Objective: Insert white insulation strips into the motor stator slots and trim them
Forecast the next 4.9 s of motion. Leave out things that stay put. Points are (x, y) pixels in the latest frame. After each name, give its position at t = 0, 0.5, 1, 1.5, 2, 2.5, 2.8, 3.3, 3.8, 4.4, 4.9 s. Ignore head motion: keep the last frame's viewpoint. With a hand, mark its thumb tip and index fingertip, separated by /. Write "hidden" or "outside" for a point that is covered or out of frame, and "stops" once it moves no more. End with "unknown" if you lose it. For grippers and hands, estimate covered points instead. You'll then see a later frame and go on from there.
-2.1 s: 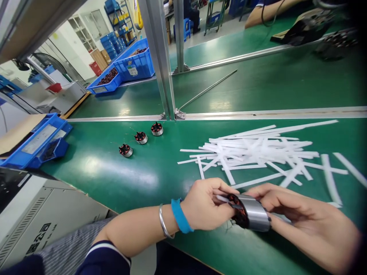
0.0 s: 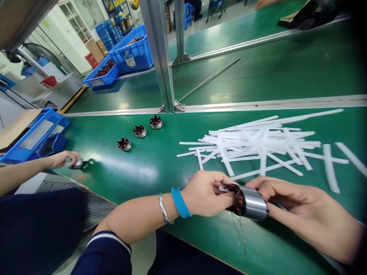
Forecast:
steel motor stator with copper windings: (249, 202) (223, 177) (224, 181) (216, 170) (240, 183) (243, 192) (246, 196) (217, 163) (207, 158) (244, 189) (252, 201)
long white insulation strip: hidden (319, 214) (341, 209) (305, 199) (359, 262) (317, 246) (317, 248) (317, 205) (306, 176) outside (320, 252)
short white insulation strip: (302, 219) (269, 193) (273, 200) (255, 191) (338, 263) (317, 253) (317, 255) hidden hidden hidden hidden
long white insulation strip: hidden hidden hidden hidden hidden (297, 237) (297, 237) (297, 237) (290, 222) (309, 199) (296, 200)
left hand: (238, 202)/(243, 193) (235, 185)/(232, 165) (244, 192)/(230, 174) (231, 178)/(223, 162) (237, 194)/(243, 168) (230, 193)/(241, 179) (234, 195)/(236, 188) (220, 170)/(213, 154) (213, 166)/(209, 148) (236, 198)/(249, 176) (239, 197)/(243, 192)
right hand: (250, 200)/(264, 213) (270, 180)/(259, 174) (271, 183)/(272, 187) (257, 176)/(252, 179) (258, 185)/(256, 189) (246, 193)/(248, 194) (243, 194)/(254, 203) (289, 194)/(278, 174) (276, 218)/(281, 222) (272, 195)/(277, 201) unknown

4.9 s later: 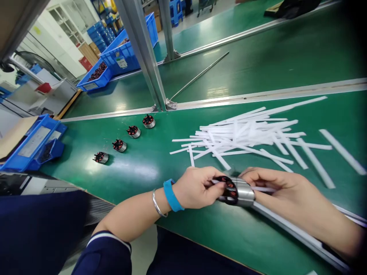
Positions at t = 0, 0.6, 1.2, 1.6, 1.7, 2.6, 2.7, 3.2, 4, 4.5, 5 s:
steel motor stator with copper windings: (239, 192) (237, 191) (219, 183) (209, 171) (209, 171) (239, 189) (238, 194) (241, 200) (218, 180) (212, 174) (222, 177)
long white insulation strip: (298, 235) (295, 233) (329, 240) (326, 194) (324, 189) (306, 237) (293, 232) (304, 241) (349, 198) (317, 167) (333, 176)
long white insulation strip: (274, 188) (260, 189) (339, 230) (332, 207) (324, 199) (310, 225) (298, 226) (308, 227) (366, 228) (338, 203) (365, 209)
white insulation strip: hidden hidden (335, 218) (317, 207) (278, 179) hidden hidden hidden (306, 186) (292, 183) (300, 187)
white insulation strip: hidden hidden hidden hidden hidden hidden hidden hidden (285, 155) (351, 172) (274, 172)
left hand: (227, 189)/(231, 184) (229, 193)/(224, 183) (232, 191)/(222, 175) (225, 179)/(213, 167) (225, 180)/(213, 166) (238, 190)/(236, 176) (233, 190)/(231, 182) (230, 197)/(233, 190) (229, 184)/(226, 171) (223, 177)/(223, 165) (224, 179)/(230, 166)

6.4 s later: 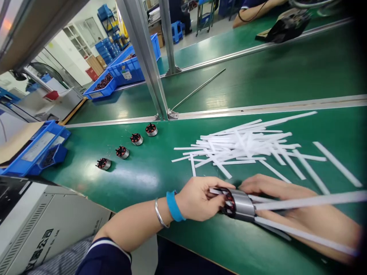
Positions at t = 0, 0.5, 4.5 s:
steel motor stator with copper windings: (239, 205) (238, 211) (243, 189)
long white insulation strip: (313, 201) (308, 219) hidden
long white insulation strip: (307, 235) (305, 244) hidden
white insulation strip: (263, 199) (267, 206) hidden
left hand: (227, 203)/(238, 191) (230, 210)/(237, 201) (282, 188)/(248, 172)
right hand: (247, 202)/(245, 201) (245, 207)/(274, 224) unknown

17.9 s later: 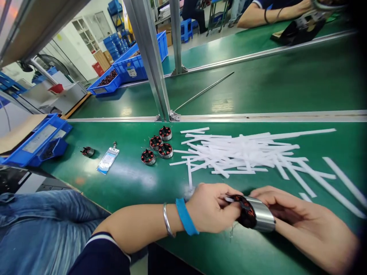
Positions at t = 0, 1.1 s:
steel motor stator with copper windings: (255, 214) (237, 209)
white insulation strip: (229, 199) (274, 222)
left hand: (241, 210)/(249, 201) (259, 219)/(238, 202)
right hand: (250, 212)/(252, 213) (320, 187)/(320, 190)

